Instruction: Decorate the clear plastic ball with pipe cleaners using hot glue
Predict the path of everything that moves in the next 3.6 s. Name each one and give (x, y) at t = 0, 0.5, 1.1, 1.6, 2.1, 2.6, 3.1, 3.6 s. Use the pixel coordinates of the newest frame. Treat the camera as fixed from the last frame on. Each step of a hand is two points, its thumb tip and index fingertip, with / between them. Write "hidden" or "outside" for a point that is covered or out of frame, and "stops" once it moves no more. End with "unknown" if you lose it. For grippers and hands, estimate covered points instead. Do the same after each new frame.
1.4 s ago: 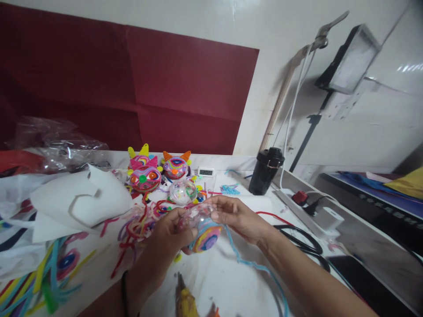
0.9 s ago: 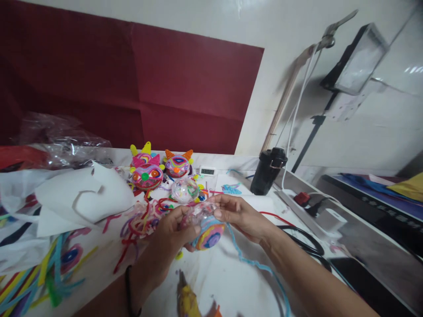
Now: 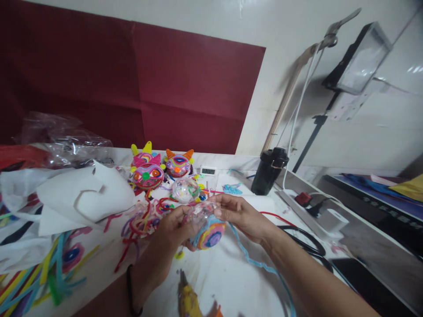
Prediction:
clear plastic ball with colorful spiral: (206, 226) (204, 226) (201, 220) (200, 219) (201, 218) (206, 220) stops
yellow hot glue gun: (191, 305) (191, 305) (191, 305) outside (245, 293) (243, 289) stops
light blue pipe cleaner: (263, 266) (259, 263) (237, 250) (246, 253) (240, 247) (240, 251) stops
right hand: (214, 213)/(210, 206) (212, 210)/(210, 199) outside/(218, 306) outside/(203, 312) outside/(246, 278) outside/(242, 275) outside/(242, 276) outside/(245, 281)

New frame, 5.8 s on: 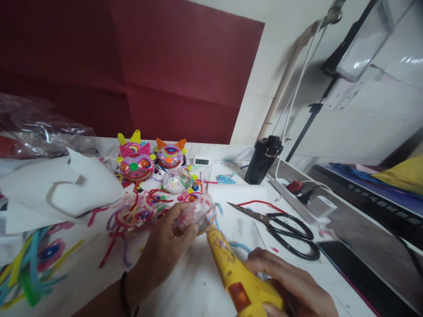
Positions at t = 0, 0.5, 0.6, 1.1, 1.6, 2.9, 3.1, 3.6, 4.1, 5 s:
clear plastic ball with colorful spiral: (197, 214) (197, 214) (197, 214) (196, 215) (197, 214) (189, 208) (190, 210) (191, 211) stops
yellow hot glue gun: hidden (246, 270) (248, 268) (250, 258) (249, 253) (214, 297) stops
light blue pipe cleaner: (236, 245) (243, 247) (243, 247) (221, 242) (221, 242) (227, 233) (227, 237) (240, 238) (260, 277) (260, 276)
left hand: (195, 223)/(196, 212) (194, 223)/(193, 209) (193, 223)/(193, 209) (193, 224)/(192, 210) (192, 223)/(190, 210) (188, 208)/(187, 200) (189, 211)/(188, 201) (190, 216)/(189, 205) (191, 218)/(192, 211) (192, 218)/(191, 209)

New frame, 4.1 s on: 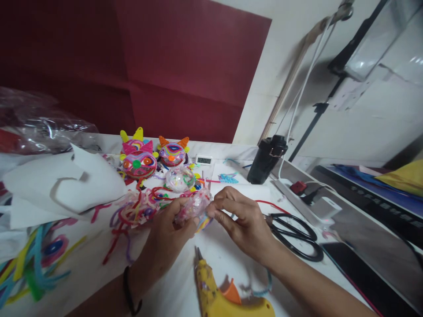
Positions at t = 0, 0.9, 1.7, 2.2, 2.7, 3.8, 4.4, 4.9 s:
clear plastic ball with colorful spiral: (196, 211) (196, 211) (195, 213) (194, 213) (192, 210) (198, 212) (202, 215) (204, 214)
light blue pipe cleaner: (268, 277) (268, 276) (268, 277) (271, 278) (267, 266) (256, 256) (260, 250) (262, 248)
right hand: (210, 210)/(206, 216) (210, 213)/(204, 216) (210, 214)/(205, 223) (211, 213)/(204, 229) (213, 211)/(216, 210) (210, 203)/(214, 206) (212, 206)/(217, 203) (216, 206)/(219, 202)

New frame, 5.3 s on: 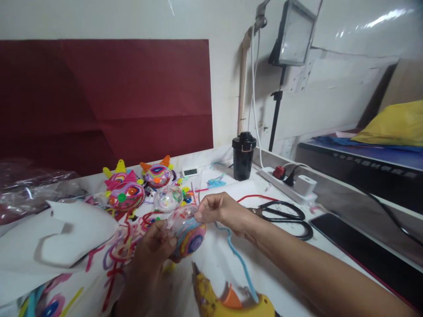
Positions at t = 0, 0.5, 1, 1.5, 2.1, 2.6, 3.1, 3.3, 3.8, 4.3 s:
clear plastic ball with colorful spiral: (186, 232) (188, 234) (188, 235) (189, 238) (189, 241) (190, 241) (188, 242) (187, 241) (187, 245) (188, 246)
light blue pipe cleaner: (237, 253) (236, 255) (233, 255) (233, 256) (237, 259) (237, 260) (237, 263) (235, 261) (233, 262) (239, 264)
left hand: (179, 236)/(173, 229) (178, 238)/(173, 233) (179, 240)/(176, 231) (178, 242)/(175, 229) (177, 240)/(178, 232) (177, 238)/(177, 231) (175, 240)/(173, 233) stops
right hand: (191, 221)/(200, 217) (193, 222)/(193, 207) (193, 225)/(195, 215) (193, 226)/(199, 217) stops

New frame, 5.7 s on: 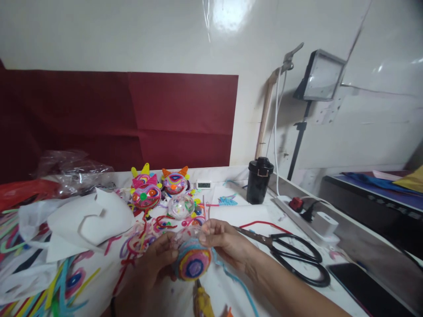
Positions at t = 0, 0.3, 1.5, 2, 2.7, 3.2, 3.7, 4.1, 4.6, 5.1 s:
clear plastic ball with colorful spiral: (192, 255) (192, 255) (193, 257) (192, 258) (193, 257) (193, 259) (192, 257) (193, 255) (200, 254) (203, 254)
light blue pipe cleaner: (238, 280) (238, 281) (238, 282) (235, 280) (238, 284) (238, 285) (237, 285) (241, 287) (244, 299) (246, 298)
right hand: (198, 242)/(206, 234) (198, 243)/(206, 234) (199, 247)/(205, 236) (198, 244)/(204, 236) (198, 244)/(204, 237) (199, 245)/(205, 237) (199, 244)/(204, 237) (198, 248)/(206, 236) (196, 260)/(208, 238) (196, 263)/(208, 239)

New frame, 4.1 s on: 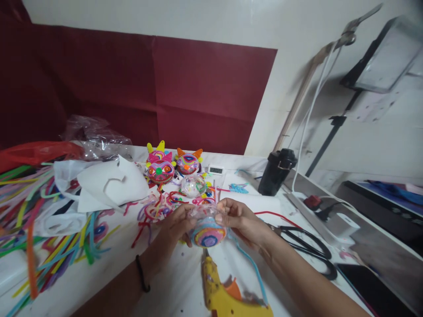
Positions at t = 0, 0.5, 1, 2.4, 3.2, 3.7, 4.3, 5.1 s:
clear plastic ball with colorful spiral: (207, 227) (216, 227) (219, 228) (211, 226) (215, 230) (215, 231) (213, 232) (204, 218)
light blue pipe cleaner: (252, 262) (257, 271) (259, 271) (252, 267) (250, 265) (251, 272) (249, 274) (229, 230)
left hand: (197, 218)/(198, 212) (212, 224)/(210, 209) (221, 230)/(215, 210) (210, 225)/(202, 201) (211, 229)/(208, 210) (216, 234)/(209, 214) (217, 237)/(207, 215) (202, 214)/(193, 199)
right hand: (214, 221)/(220, 213) (214, 231)/(225, 215) (214, 233)/(224, 215) (217, 231)/(218, 208) (217, 232)/(220, 212) (211, 238)/(220, 218) (208, 238)/(215, 216) (221, 215)/(221, 203)

